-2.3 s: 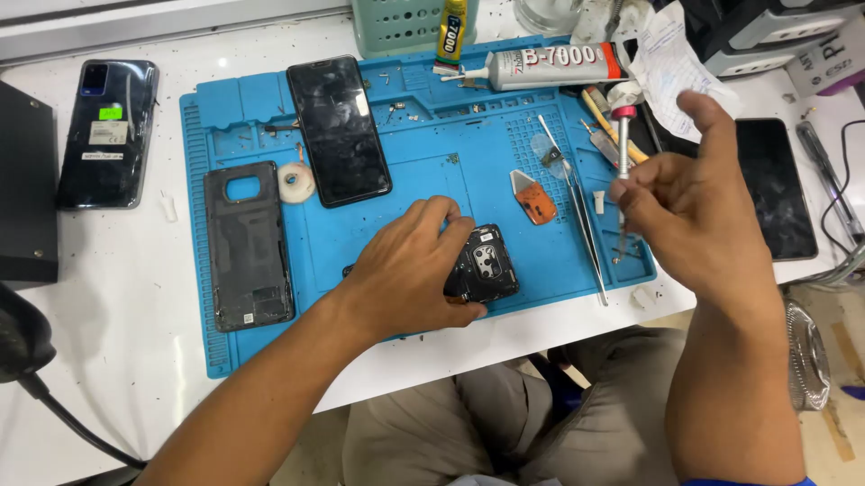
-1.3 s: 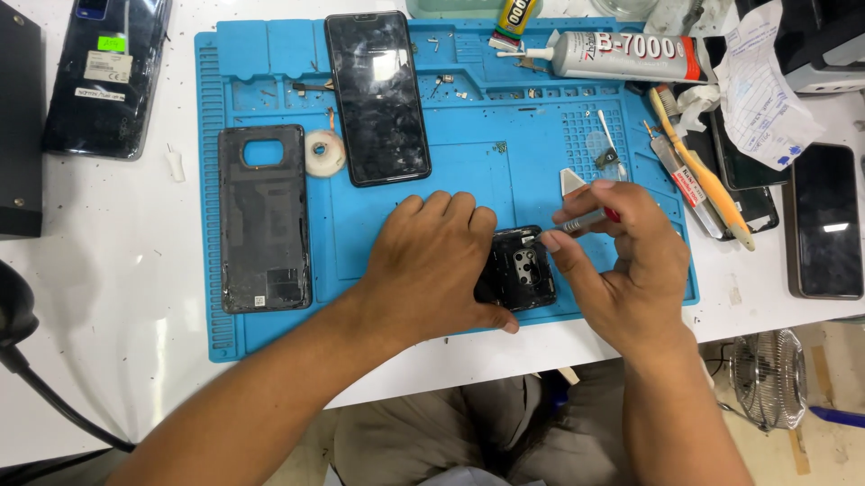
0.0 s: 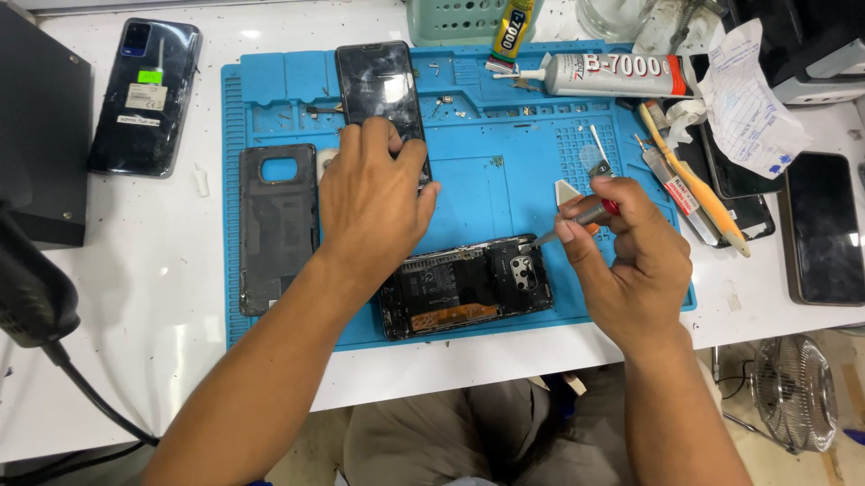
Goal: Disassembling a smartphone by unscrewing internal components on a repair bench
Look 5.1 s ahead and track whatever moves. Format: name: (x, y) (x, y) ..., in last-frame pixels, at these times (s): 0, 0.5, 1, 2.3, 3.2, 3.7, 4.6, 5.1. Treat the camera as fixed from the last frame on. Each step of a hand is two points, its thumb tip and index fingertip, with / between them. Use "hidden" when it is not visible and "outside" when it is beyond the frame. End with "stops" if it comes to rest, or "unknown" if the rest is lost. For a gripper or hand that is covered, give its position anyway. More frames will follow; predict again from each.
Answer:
opened smartphone with exposed internals: (464, 286) (464, 286) (464, 292) (461, 287) (475, 286) (484, 285) (473, 284) (472, 284)
black smartphone with smudged screen: (383, 108) (369, 93) stops
left hand: (436, 189)/(413, 161) (417, 168)/(402, 153) (525, 276)/(505, 245) (521, 270)/(509, 256) (521, 277)/(504, 251) (519, 267)/(510, 249) (494, 259)/(509, 243) (483, 221)/(493, 210)
right hand: (565, 224)/(595, 187) (548, 232)/(591, 201) (539, 231)/(571, 202) (568, 226)/(590, 197) (562, 231)/(591, 203) (575, 231)/(588, 205) (578, 226)/(600, 197) (567, 229)/(598, 199)

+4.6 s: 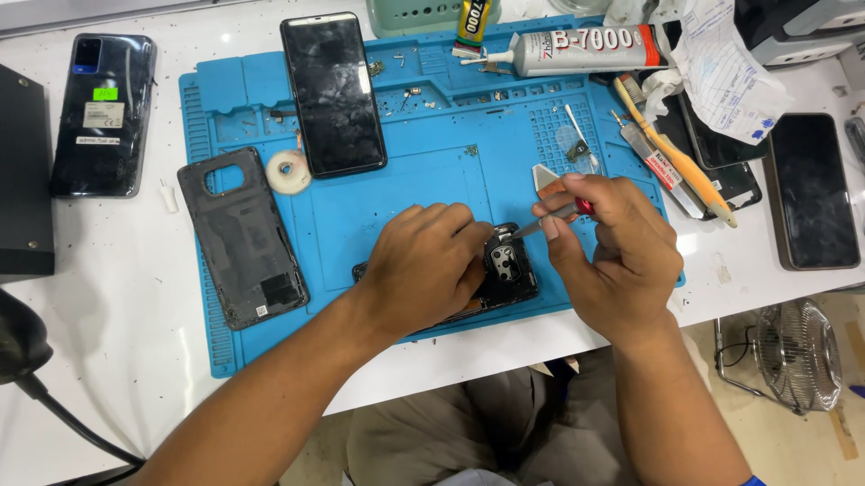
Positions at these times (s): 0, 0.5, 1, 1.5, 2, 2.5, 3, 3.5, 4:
silver precision screwdriver with red cap: (550, 219) (554, 217) (549, 214) (553, 208) (539, 221) (548, 218) (530, 215) (508, 212) (499, 214)
left hand: (474, 253)/(487, 235) (457, 215)/(466, 203) (490, 252)/(487, 234) (487, 249)/(485, 239) (485, 249)/(484, 239) (486, 248)/(484, 236) (481, 266)/(464, 216) (480, 267)/(460, 226) (480, 267)/(458, 230)
right hand: (550, 214)/(569, 183) (542, 217)/(569, 185) (522, 226)/(561, 188) (528, 218)/(559, 182) (534, 229)/(559, 186) (545, 225)/(576, 177) (520, 226)/(558, 177) (496, 221)/(519, 178) (498, 223)/(512, 179)

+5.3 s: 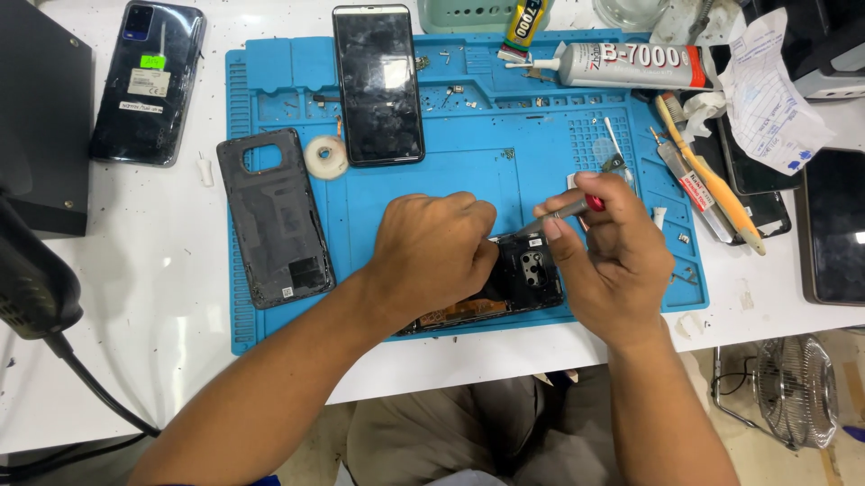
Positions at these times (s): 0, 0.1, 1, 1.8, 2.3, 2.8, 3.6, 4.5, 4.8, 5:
silver precision screwdriver with red cap: (557, 216) (557, 217) (556, 218) (560, 216) (564, 220) (606, 206) stops
left hand: (472, 236)/(462, 247) (474, 237)/(460, 247) (476, 250)/(464, 251) (477, 247)/(468, 249) (480, 247)/(471, 250) (493, 229)/(473, 243) (429, 161)/(422, 185) (450, 166)/(448, 165) (483, 202)/(483, 187) (488, 204)/(488, 185)
right hand: (552, 225)/(578, 182) (554, 227)/(582, 181) (542, 234)/(583, 183) (542, 228)/(583, 180) (549, 230)/(596, 184) (592, 211)/(658, 161) (593, 216)/(633, 173) (594, 220)/(621, 174) (591, 223)/(618, 177) (576, 220)/(614, 183)

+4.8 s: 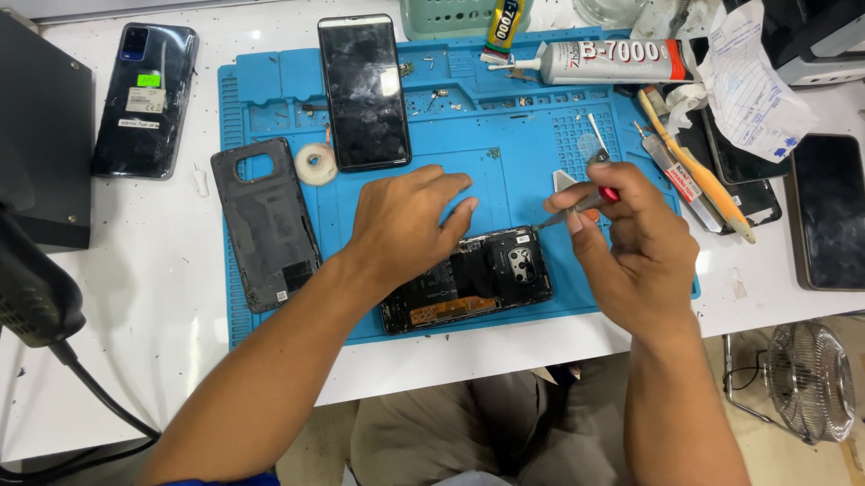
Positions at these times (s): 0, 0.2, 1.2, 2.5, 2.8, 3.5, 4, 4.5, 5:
silver precision screwdriver with red cap: (578, 208) (580, 203) (580, 202) (591, 201) (589, 201) (589, 202) (592, 202) stops
left hand: (469, 202)/(470, 187) (474, 204)/(474, 185) (492, 224)/(491, 210) (495, 227)/(492, 225) (496, 228)/(494, 222) (495, 230)/(494, 225) (492, 229)/(492, 226) (494, 228)/(497, 229) (496, 232)/(495, 236)
right hand: (572, 217)/(594, 171) (558, 215)/(590, 177) (568, 208)/(590, 170) (584, 206)/(619, 161) (581, 206)/(606, 166) (583, 203)/(616, 166) (577, 210)/(614, 166) (589, 212)/(628, 165) (591, 205)/(631, 158)

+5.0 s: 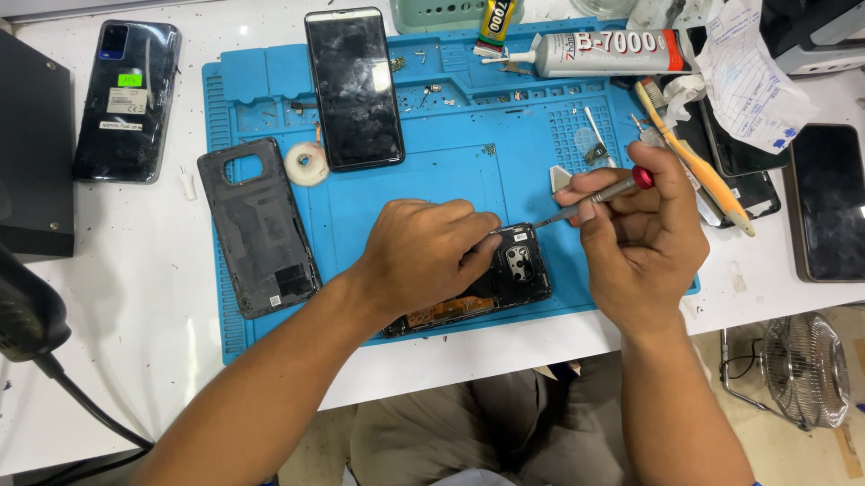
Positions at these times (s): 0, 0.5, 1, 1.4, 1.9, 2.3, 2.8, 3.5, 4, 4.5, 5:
silver precision screwdriver with red cap: (595, 198) (598, 200) (599, 196) (585, 191) (581, 191) (579, 195) (585, 203) (597, 203) (565, 230) (547, 246) (532, 246)
left hand: (493, 232)/(492, 235) (493, 233)/(492, 234) (492, 232)/(493, 235) (494, 233)/(493, 238) (493, 234)/(491, 238) (514, 250)/(513, 237) (492, 226)/(491, 236) (499, 229)/(505, 224) (453, 183)/(449, 200) (431, 175)/(435, 168) (417, 163)/(427, 159)
right hand: (589, 202)/(631, 153) (593, 205)/(638, 156) (595, 201)/(641, 152) (587, 189)/(636, 132) (585, 191)/(627, 139) (572, 208)/(624, 143) (575, 208)/(643, 147) (587, 203)/(653, 159) (543, 244)/(595, 177) (528, 260)/(562, 216) (523, 254)/(535, 221)

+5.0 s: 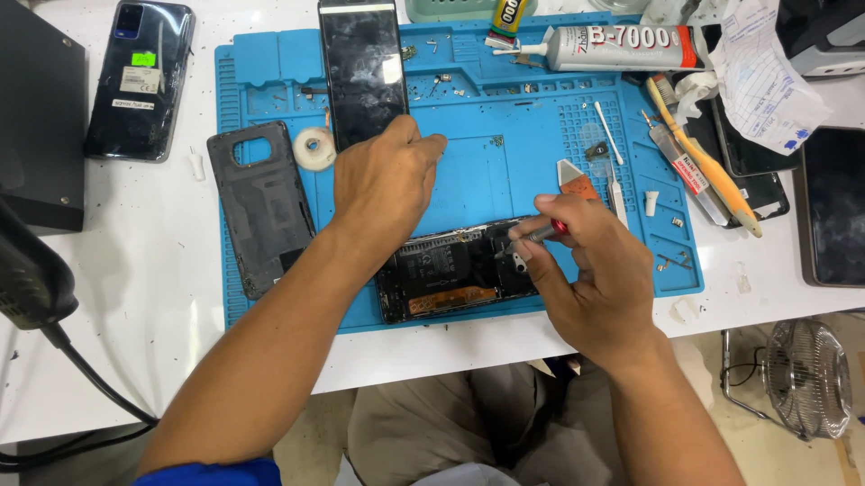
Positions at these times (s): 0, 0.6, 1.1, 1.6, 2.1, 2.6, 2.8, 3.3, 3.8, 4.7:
silver precision screwdriver with red cap: (537, 235) (549, 230) (548, 231) (545, 232) (543, 235) (547, 229) (548, 228) (550, 228) (554, 227) (565, 228)
left hand: (425, 151)/(435, 149) (426, 162)/(443, 134) (490, 236)/(474, 233) (490, 238)/(467, 240) (491, 240)/(473, 244) (492, 241)/(468, 247) (489, 246)/(469, 254) (481, 253)/(467, 258) (484, 258)/(470, 261) (477, 257)/(476, 262)
right hand: (527, 243)/(541, 209) (535, 237)/(556, 200) (528, 241)/(554, 209) (538, 244)/(560, 203) (546, 246)/(566, 195) (535, 245)/(569, 190) (550, 241)/(582, 179) (539, 242)/(578, 185) (541, 243)/(586, 184) (555, 242)/(596, 182)

